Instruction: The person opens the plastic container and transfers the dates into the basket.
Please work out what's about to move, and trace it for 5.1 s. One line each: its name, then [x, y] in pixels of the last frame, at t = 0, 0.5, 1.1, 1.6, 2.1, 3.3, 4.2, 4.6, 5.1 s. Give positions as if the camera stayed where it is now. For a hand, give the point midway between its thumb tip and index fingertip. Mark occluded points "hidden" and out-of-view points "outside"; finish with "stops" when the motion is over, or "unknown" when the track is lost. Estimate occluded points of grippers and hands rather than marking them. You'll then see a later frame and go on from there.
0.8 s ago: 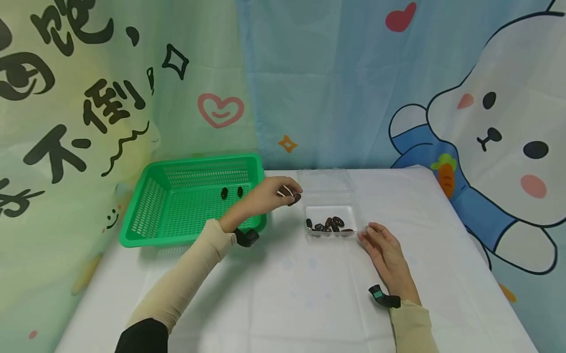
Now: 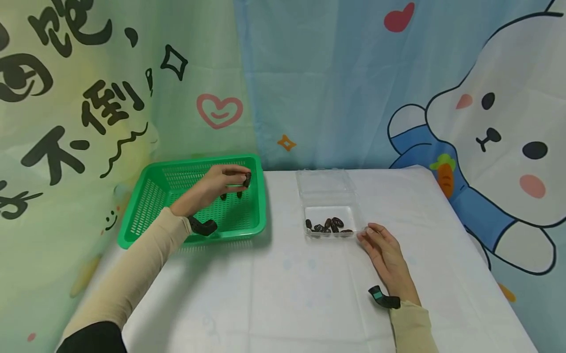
dark brown date: [247, 179] [224, 179] [213, 189] [210, 195] [211, 196] hidden [211, 195] stops
left hand: [255, 175] [233, 176] [222, 184] [219, 191] [220, 191] [249, 175] [319, 206] [332, 216] [341, 223]

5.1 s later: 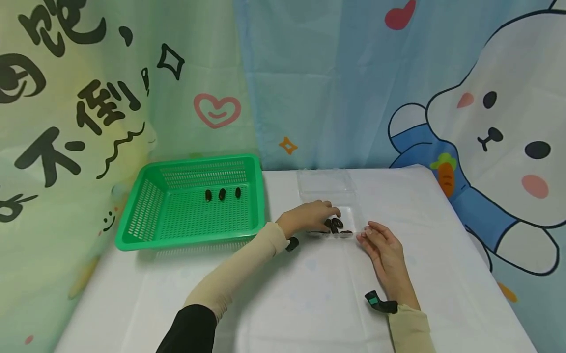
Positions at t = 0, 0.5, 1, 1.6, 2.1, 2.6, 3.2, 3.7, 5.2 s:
dark brown date: [338, 223] [340, 224] [340, 224] [341, 221] [336, 212] [317, 205] [271, 189] [245, 189] [237, 208]
left hand: [340, 223] [348, 228] [346, 229] [347, 224] [344, 214] [328, 203] [281, 185] [253, 184] [246, 204]

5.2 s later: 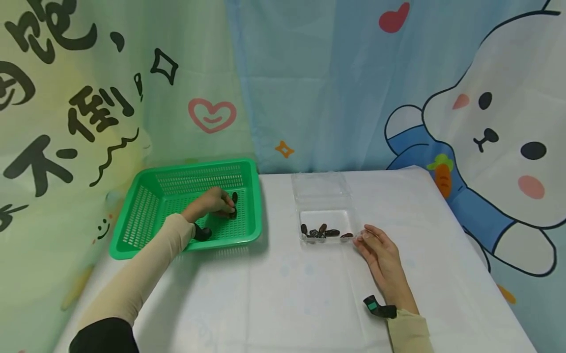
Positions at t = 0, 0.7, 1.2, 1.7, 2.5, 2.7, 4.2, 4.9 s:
left hand: [243, 208] [241, 206] [250, 194] [279, 197] [326, 218] [328, 221] [324, 236] [327, 237]

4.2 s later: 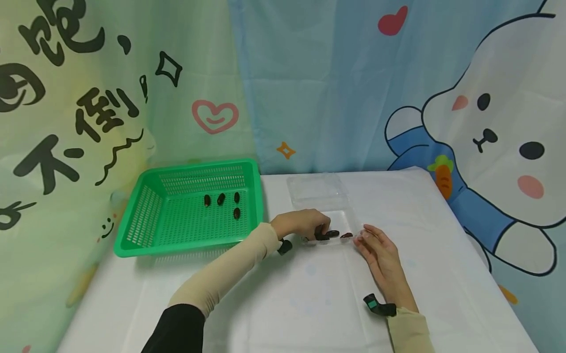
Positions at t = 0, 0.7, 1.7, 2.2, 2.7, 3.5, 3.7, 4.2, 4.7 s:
large dark brown date: [318, 234] [321, 233] [303, 208] [275, 189] [254, 188] [229, 196] [227, 199] [222, 206] [221, 212]
left hand: [325, 235] [328, 236] [307, 209] [280, 188] [260, 189] [237, 197] [234, 200] [229, 208] [227, 212]

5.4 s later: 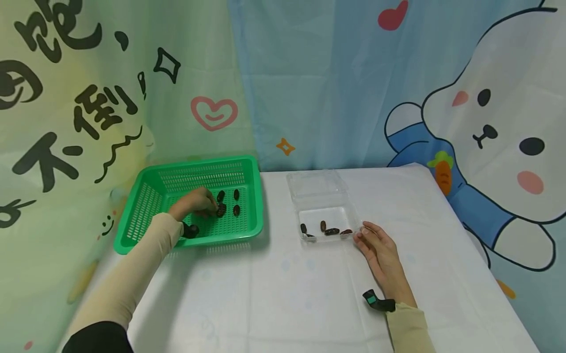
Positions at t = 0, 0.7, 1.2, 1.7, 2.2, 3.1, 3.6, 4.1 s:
left hand: [226, 208] [235, 195] [273, 200] [304, 210] [324, 218] [332, 229] [328, 226] [325, 222]

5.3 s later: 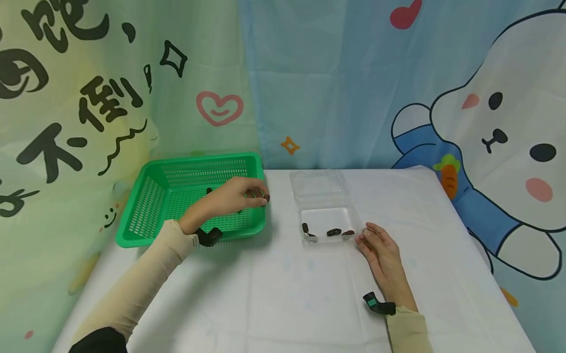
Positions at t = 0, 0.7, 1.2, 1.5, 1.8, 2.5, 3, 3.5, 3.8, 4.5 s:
dark brown date: [266, 197] [228, 183] [214, 184] [209, 188] [204, 193] [197, 197] stops
left hand: [274, 202] [238, 181] [225, 182] [220, 186] [216, 189] [208, 195] [206, 195] [206, 194] [201, 186] [202, 173]

